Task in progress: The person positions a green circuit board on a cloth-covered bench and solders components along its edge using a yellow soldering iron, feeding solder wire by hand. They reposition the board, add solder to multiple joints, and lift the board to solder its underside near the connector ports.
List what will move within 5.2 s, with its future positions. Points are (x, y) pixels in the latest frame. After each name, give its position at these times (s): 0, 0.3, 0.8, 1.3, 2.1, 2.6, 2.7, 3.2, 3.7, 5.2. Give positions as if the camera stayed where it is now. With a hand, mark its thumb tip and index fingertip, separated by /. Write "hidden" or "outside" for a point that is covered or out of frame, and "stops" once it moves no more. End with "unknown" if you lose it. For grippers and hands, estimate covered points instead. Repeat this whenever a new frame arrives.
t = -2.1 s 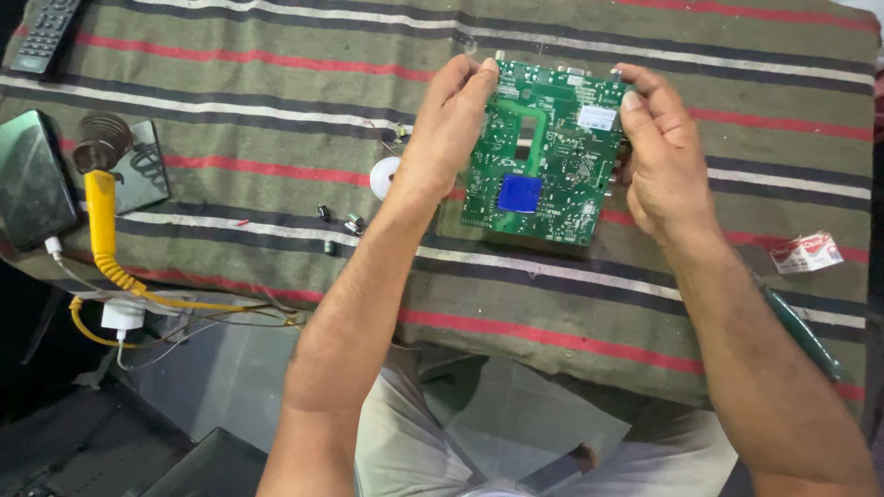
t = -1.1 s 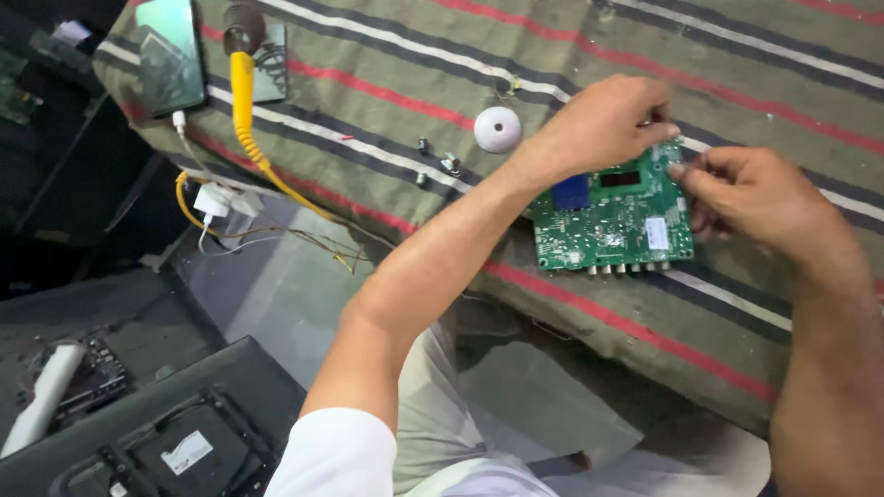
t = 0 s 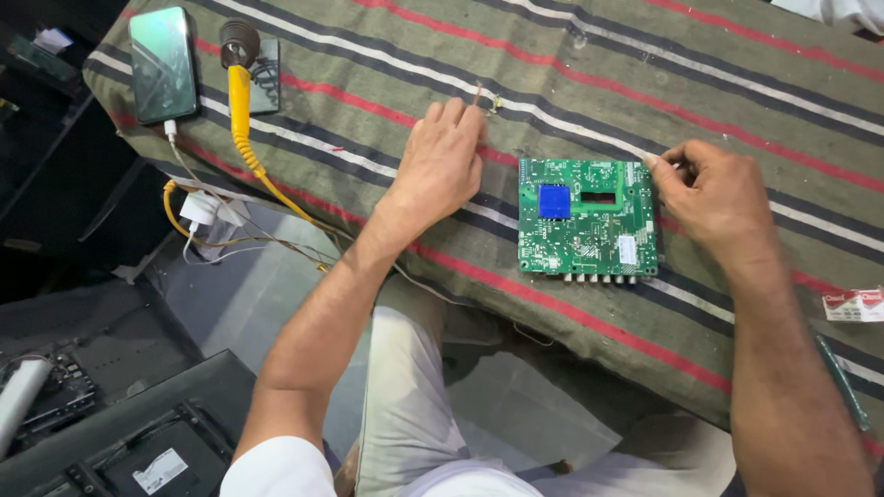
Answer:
green circuit board: (587, 218) (589, 217) (586, 216) (582, 210) (571, 171) stops
yellow soldering iron: (239, 84) (239, 84) (239, 84) (239, 84) (246, 78) (238, 79) (235, 83) (335, 180) (565, 200) (764, 186)
white spool of copper solder wick: hidden hidden hidden hidden (220, 140) (224, 156) (220, 160) (346, 214) (517, 287) (469, 210)
left hand: (472, 150)/(478, 133) (477, 148)/(483, 119) (455, 100)/(463, 75) (314, 79)/(325, 49) (225, 59)/(226, 60) (226, 87)/(223, 72) (215, 91)/(216, 75) (339, 240)/(319, 206) (561, 269)/(547, 223) (508, 194)/(508, 198)
right hand: (649, 162)/(662, 162) (650, 160)/(662, 161) (630, 168)/(647, 150) (625, 148)/(634, 137) (609, 106)/(624, 99) (615, 112)/(626, 106) (621, 114)/(630, 108) (565, 176)/(576, 145) (559, 228)/(546, 191) (713, 175)/(714, 153)

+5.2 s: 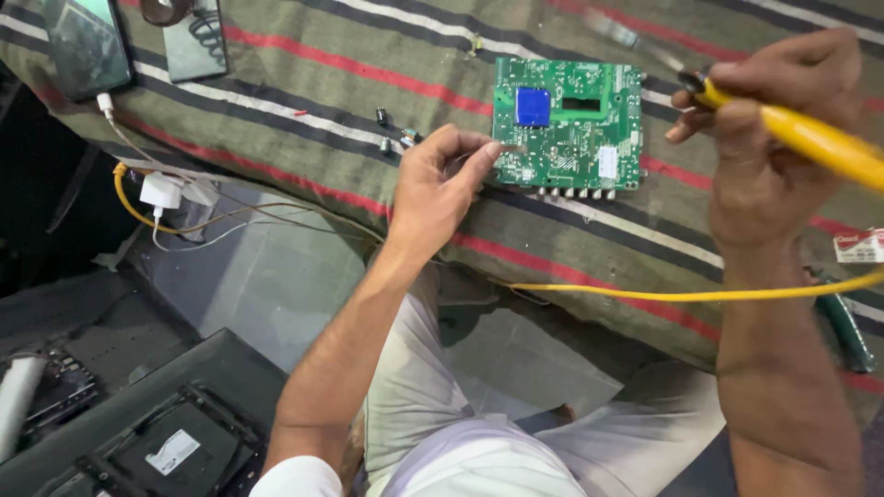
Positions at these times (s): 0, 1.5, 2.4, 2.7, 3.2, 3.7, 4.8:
yellow soldering iron: (780, 121) (583, 145) (579, 144) (584, 144) (576, 153) (697, 131) (724, 192)
white spool of copper solder wick: (453, 171) (489, 176) (482, 173) (485, 176) (475, 200) (466, 175) (479, 185)
left hand: (495, 149)/(495, 152) (530, 154)/(536, 154) (516, 146)/(530, 141) (525, 151)/(534, 146) (504, 160)/(498, 166) stops
right hand: (722, 112)/(722, 86) (554, 156)/(553, 141) (548, 166)/(545, 138) (552, 151)/(554, 140) (548, 155)/(552, 142) (663, 128)/(676, 98) (715, 145)/(744, 139)

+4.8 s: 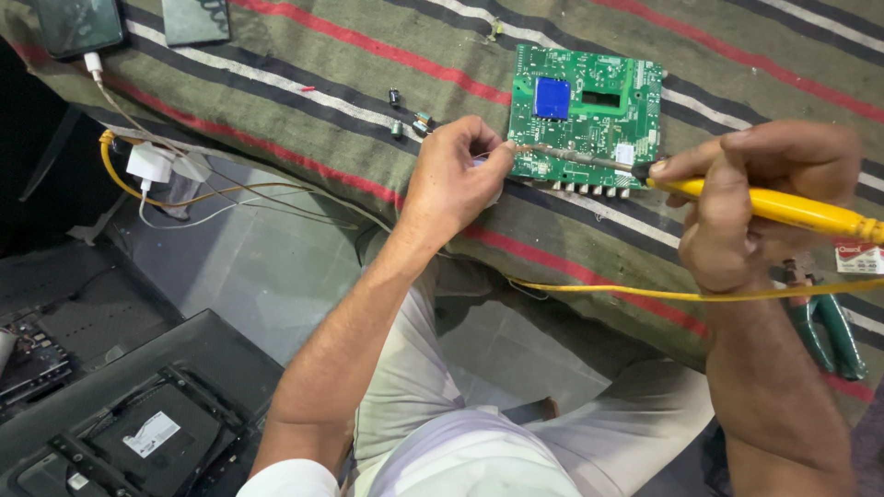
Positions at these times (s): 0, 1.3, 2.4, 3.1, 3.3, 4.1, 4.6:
yellow soldering iron: (732, 196) (714, 210) (691, 229) (688, 245) (694, 240) (695, 248) (708, 239)
white spool of copper solder wick: (482, 175) (497, 161) (499, 164) hidden hidden hidden (498, 175)
left hand: (510, 145)/(497, 159) (531, 139)/(514, 152) (529, 156)/(519, 145) (523, 159)/(520, 154) (524, 158)/(522, 152) (526, 162)/(522, 157) (523, 168)/(518, 158)
right hand: (725, 149)/(755, 145) (718, 157)/(702, 166) (692, 181)/(677, 182) (681, 196)/(670, 192) (696, 193)/(682, 190) (697, 196)/(686, 196) (685, 197)/(679, 192)

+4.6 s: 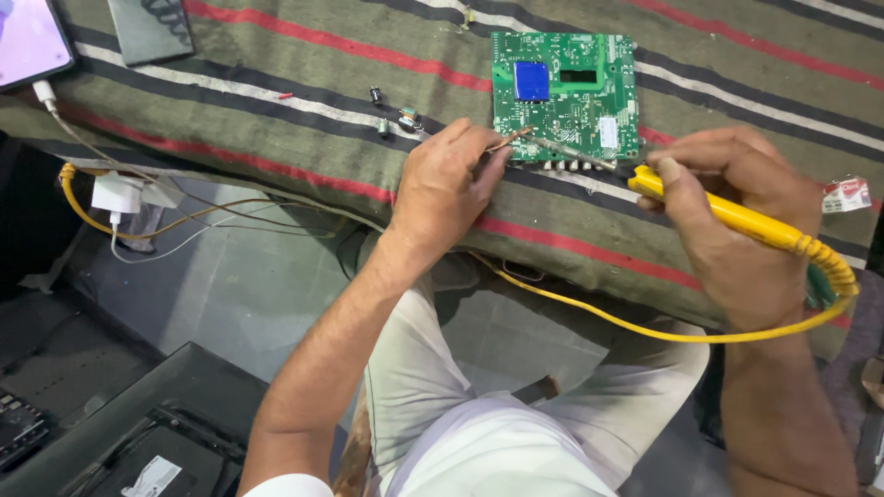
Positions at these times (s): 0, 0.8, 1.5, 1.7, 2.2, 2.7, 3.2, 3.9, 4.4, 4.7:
right hand: (667, 162)/(660, 158) (648, 178)/(648, 156) (658, 175)/(660, 157) (659, 178)/(661, 160) (656, 180)/(658, 163) (652, 181)/(654, 160) (654, 185)/(656, 164) (663, 183)/(662, 170) (659, 174)/(659, 169) (643, 186)/(651, 165)

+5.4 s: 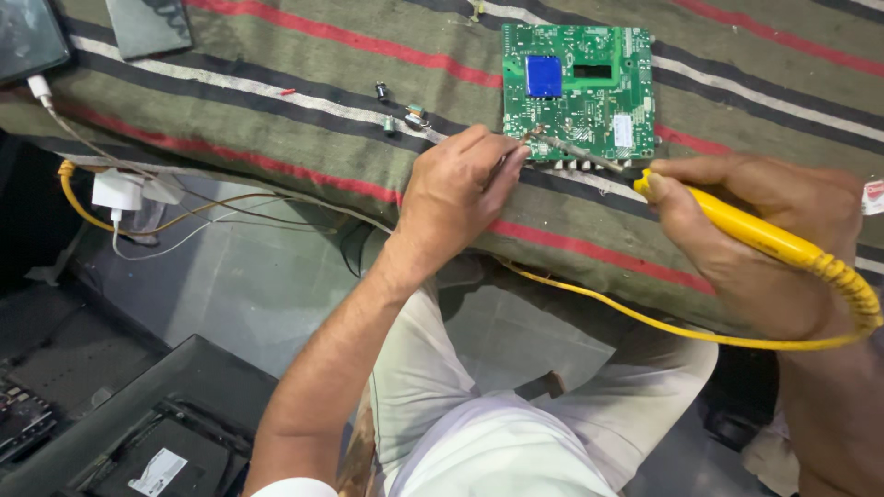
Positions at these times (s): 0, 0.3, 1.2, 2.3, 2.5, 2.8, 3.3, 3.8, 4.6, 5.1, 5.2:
yellow soldering iron: (700, 204) (715, 206) (707, 217) (705, 217) (708, 215) (705, 214) (703, 214) (724, 213) (708, 203) (714, 212) (747, 212)
white spool of copper solder wick: hidden hidden (488, 182) (490, 181) (489, 180) (486, 180) (479, 184) (477, 168) (481, 169) (478, 165) (478, 158)
left hand: (521, 158)/(515, 151) (524, 159)/(514, 157) (523, 159)/(511, 159) (527, 159)/(503, 167) (526, 159)/(504, 166) (522, 159)/(504, 165) (519, 161)/(500, 161) (515, 142)/(496, 153) (517, 151)/(500, 155) (516, 143)/(500, 144) (518, 136)/(501, 138)
right hand: (659, 186)/(667, 162) (678, 183)/(680, 167) (675, 194)/(674, 174) (668, 198)/(672, 177) (669, 196)/(674, 172) (666, 193)/(672, 173) (670, 196)/(672, 172) (692, 185)/(690, 171) (665, 190)/(668, 165) (679, 187)/(679, 170) (711, 183)/(707, 166)

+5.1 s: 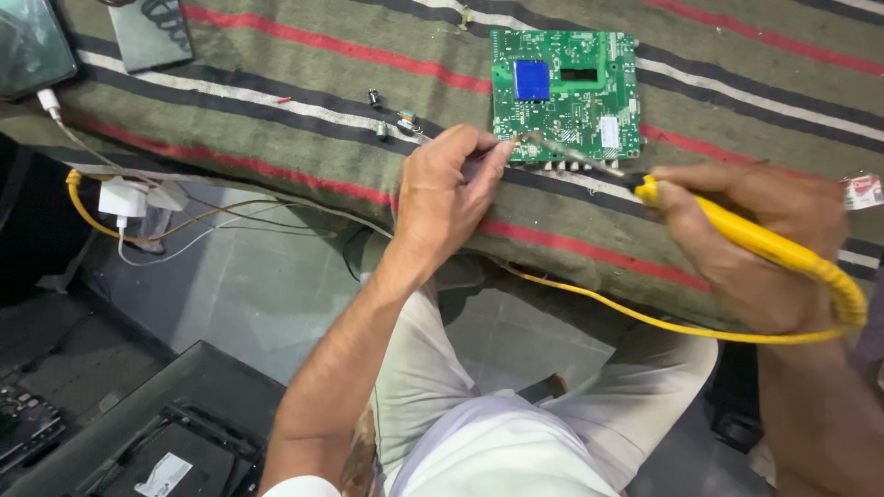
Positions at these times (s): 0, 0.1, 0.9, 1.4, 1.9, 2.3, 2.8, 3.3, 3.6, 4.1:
yellow soldering iron: (703, 210) (735, 209) (704, 211) (703, 212) (695, 223) (694, 202) (677, 178) (691, 169) (714, 178) (702, 182)
white spool of copper solder wick: (472, 168) (472, 161) (484, 160) (487, 163) (484, 165) (483, 151) (474, 132) (479, 134) (478, 138) (480, 142)
left hand: (509, 146)/(494, 147) (511, 139)/(495, 141) (520, 137)/(501, 144) (522, 143)/(504, 148) (520, 142)/(500, 145) (519, 131)/(498, 136) (511, 112)/(487, 117) (515, 117)/(494, 123) (512, 118)/(493, 125) (516, 125)/(495, 133)
right hand: (668, 186)/(667, 169) (699, 181)/(695, 165) (678, 186)/(675, 170) (665, 200)/(667, 173) (655, 204)/(659, 180) (656, 189)/(660, 169) (637, 170)/(641, 151) (657, 160)/(655, 143) (682, 163)/(680, 145) (668, 170)/(665, 153)

